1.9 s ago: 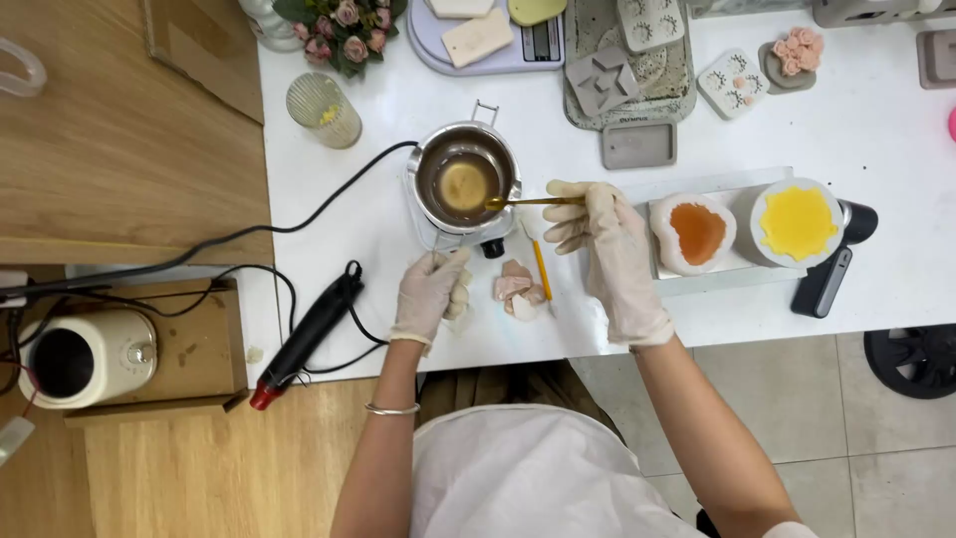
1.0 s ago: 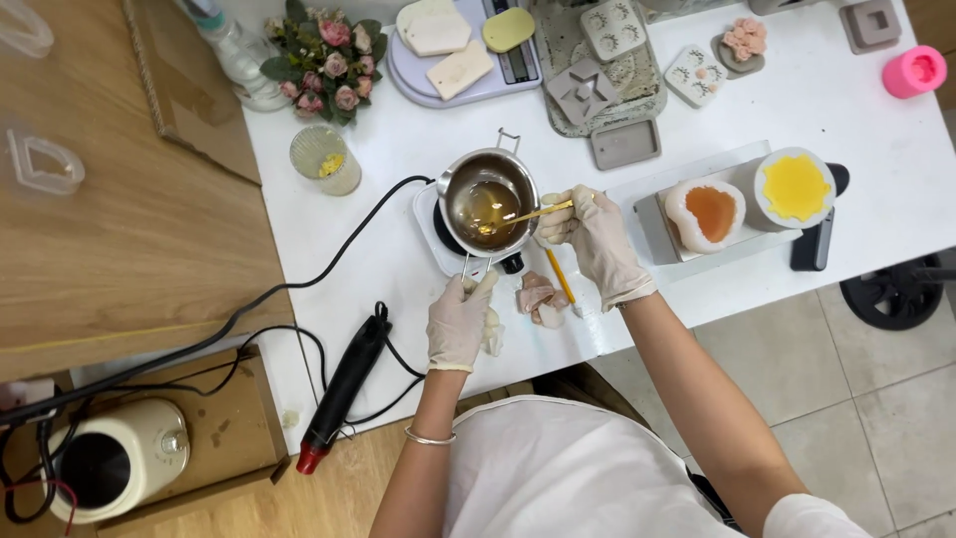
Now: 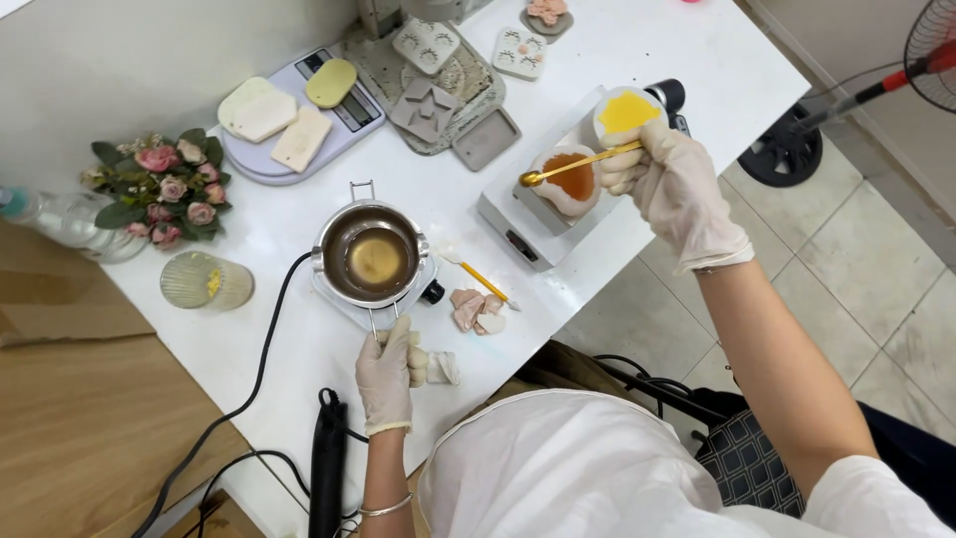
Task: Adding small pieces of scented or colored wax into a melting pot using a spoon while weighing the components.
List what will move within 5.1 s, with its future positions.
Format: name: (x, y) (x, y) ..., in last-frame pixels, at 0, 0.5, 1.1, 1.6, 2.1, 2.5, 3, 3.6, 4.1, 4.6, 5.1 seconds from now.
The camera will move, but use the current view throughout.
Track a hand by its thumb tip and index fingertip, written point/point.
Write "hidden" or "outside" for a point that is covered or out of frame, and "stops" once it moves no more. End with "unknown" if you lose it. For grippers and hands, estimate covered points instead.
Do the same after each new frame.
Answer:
long gold spoon: (583, 160) (630, 153) (637, 153) (433, 233) (428, 240) (428, 234) (511, 173) (616, 151) (631, 148) (654, 153) (634, 118)
steel melting pot with wire handle: (370, 254) (380, 253) (377, 252) (373, 252) (373, 251) (367, 253) (367, 255) (371, 254) (372, 250) (372, 246) (357, 283)
left hand: (403, 322)/(411, 337) (407, 320)/(414, 337) (406, 319)/(412, 337) (410, 316)/(412, 335) (411, 317)/(414, 337) (408, 319)/(409, 336) (403, 322)/(408, 336) (401, 321)/(407, 336) (400, 320)/(408, 334) (404, 320)/(397, 322) (354, 375)/(297, 395)
right hand: (649, 126)/(615, 143) (699, 132)/(667, 136) (733, 114)/(685, 136) (465, 191)/(449, 211) (454, 201)/(440, 223) (467, 190)/(447, 212) (564, 136)/(537, 151) (682, 128)/(648, 136) (695, 130)/(667, 133) (734, 123)/(692, 137) (726, 50)/(686, 89)

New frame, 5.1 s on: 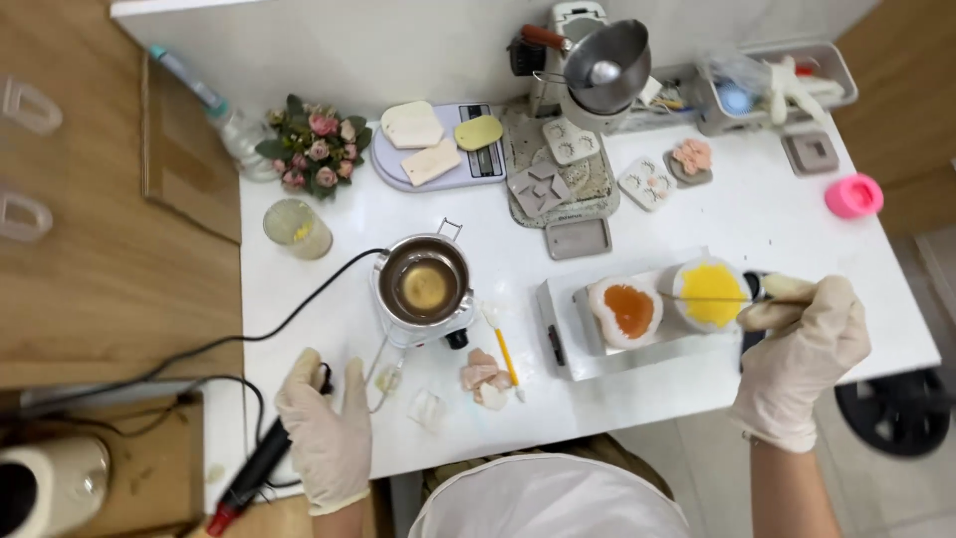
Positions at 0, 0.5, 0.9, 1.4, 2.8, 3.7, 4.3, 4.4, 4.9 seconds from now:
long gold spoon: (717, 299) (699, 306) (679, 304) (666, 313) (457, 300) (473, 284) (678, 305) (691, 309) (705, 316)
steel melting pot with wire handle: (424, 281) (424, 281) (424, 281) (424, 281) (404, 296) (403, 293) (416, 291) (415, 290) (423, 300)
left hand: (360, 370)/(308, 358) (421, 418)/(309, 455) (428, 489)/outside (429, 479)/outside (407, 363)/(399, 387) (412, 362)/(413, 378) stops
right hand: (834, 288)/(779, 301) (795, 265)/(753, 292) (759, 261)/(724, 284) (732, 307)/(714, 309) (498, 269)/(480, 284) (536, 257)/(503, 268) (765, 301)/(725, 301) (778, 305)/(738, 305) (793, 301)/(747, 309)

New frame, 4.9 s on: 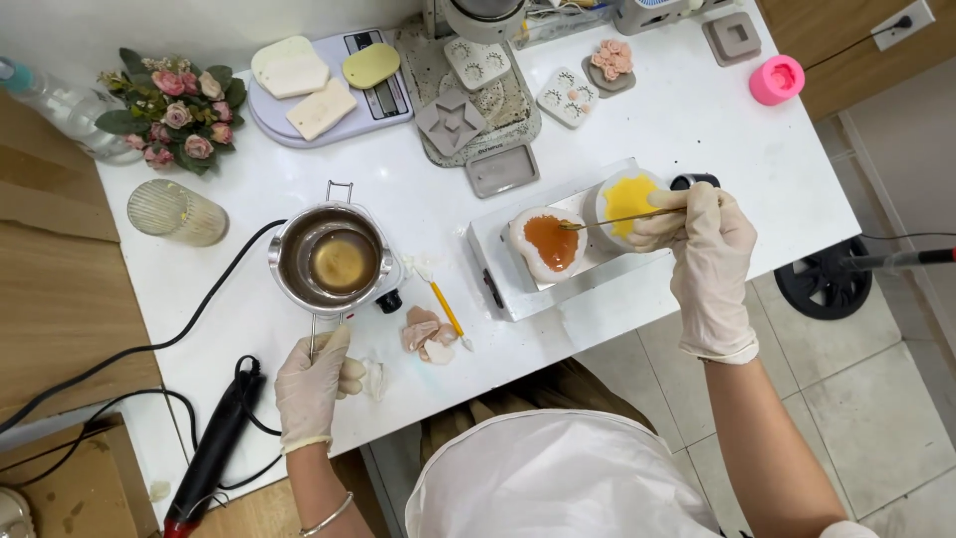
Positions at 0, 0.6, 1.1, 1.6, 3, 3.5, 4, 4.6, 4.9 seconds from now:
long gold spoon: (624, 218) (507, 232) (371, 240) (376, 248) (600, 208) (607, 211) (471, 214) (369, 245) (375, 250)
steel melting pot with wire handle: (330, 259) (319, 260) (300, 266) (301, 265) (314, 265) stops
right hand: (705, 186)/(665, 203) (594, 196)/(552, 206) (395, 196)/(385, 218) (412, 199)/(393, 224) (671, 184)/(635, 190) (688, 184)/(646, 198) (549, 167)/(513, 188) (383, 197)/(379, 222) (407, 202)/(392, 226)

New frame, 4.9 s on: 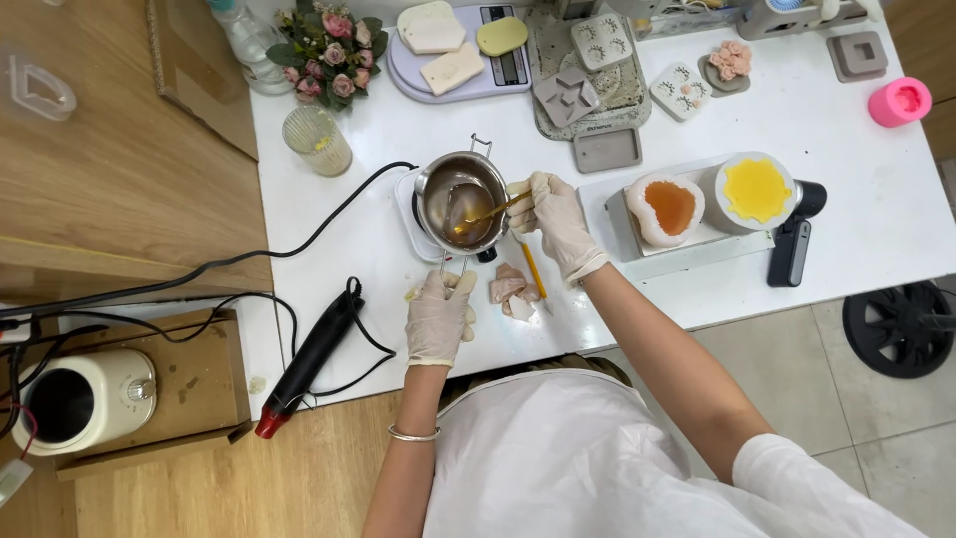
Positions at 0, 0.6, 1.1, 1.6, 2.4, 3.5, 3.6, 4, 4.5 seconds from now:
long gold spoon: (497, 209) (515, 191) (595, 173) (711, 195) (724, 211) (509, 205) (507, 202) (506, 216) (511, 202)
right hand: (538, 169)/(517, 190) (571, 156)/(540, 173) (670, 145)/(631, 157) (791, 181)/(751, 185) (815, 199)/(768, 205) (546, 175)/(522, 190) (541, 173)/(518, 188) (549, 180)/(525, 198) (566, 173)/(534, 188)

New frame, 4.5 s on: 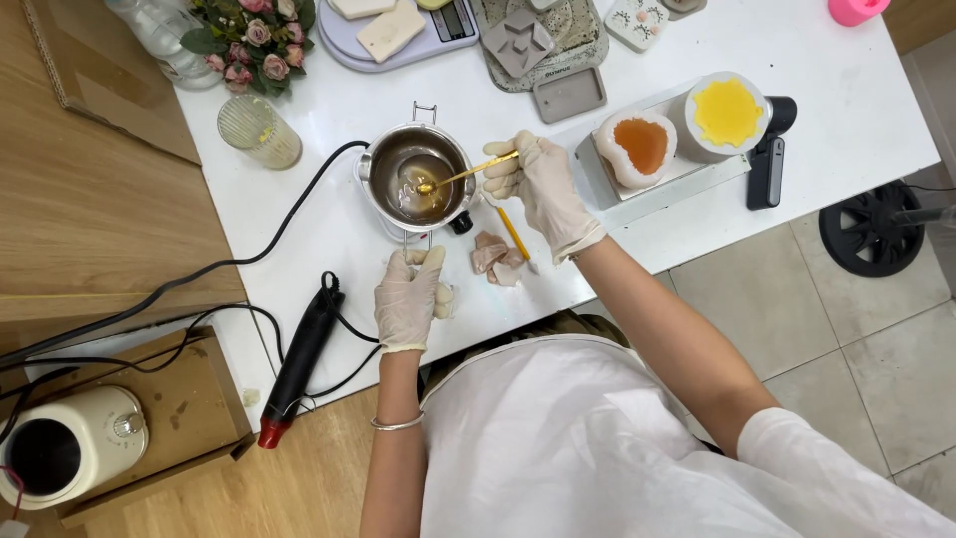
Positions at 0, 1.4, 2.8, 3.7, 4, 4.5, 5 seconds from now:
long gold spoon: (471, 170) (683, 141) (466, 177) (522, 144) (623, 125) (680, 141) (680, 137)
right hand: (523, 131)/(493, 152) (772, 107)/(723, 128) (495, 130)/(478, 154) (590, 98)/(553, 120) (707, 88)/(664, 102) (772, 109)/(730, 125) (777, 108)/(734, 124)

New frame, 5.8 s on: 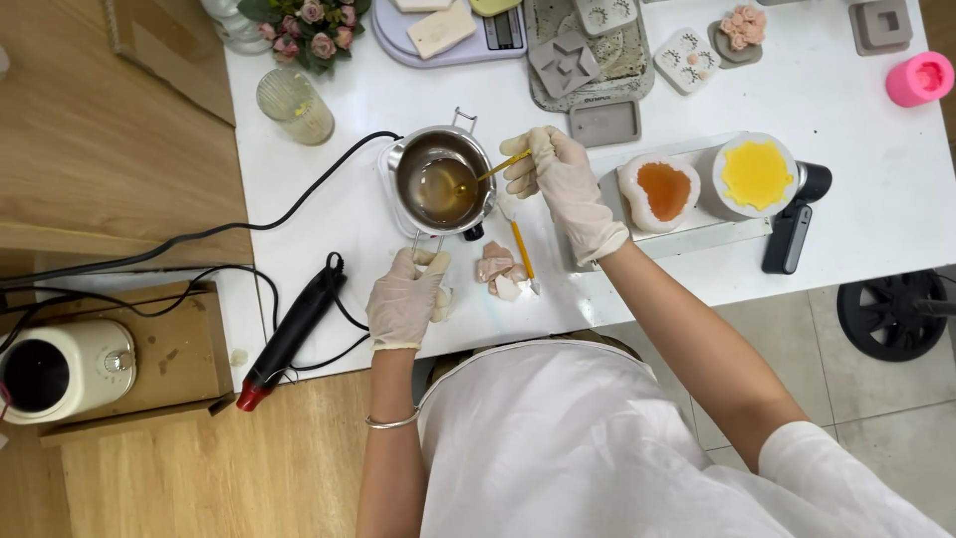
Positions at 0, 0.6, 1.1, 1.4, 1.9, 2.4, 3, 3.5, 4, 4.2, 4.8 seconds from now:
long gold spoon: (496, 169) (496, 179) (532, 153) (636, 148) (716, 184) (728, 191) (489, 168) (474, 183) (491, 169) (531, 153) (721, 179)
steel melting pot with wire handle: (442, 179) (445, 178) (431, 177) (434, 181) (432, 183) (423, 179) (421, 181) (428, 179) (422, 182) (419, 180) (430, 181)
right hand: (538, 126)/(513, 148) (544, 140)/(515, 163) (603, 112)/(564, 132) (720, 118)/(672, 129) (804, 174)/(759, 175) (825, 177)/(770, 185) (544, 129)/(515, 148) (513, 139)/(491, 161) (549, 128)/(519, 151) (603, 115)/(563, 135) (814, 164)/(766, 171)

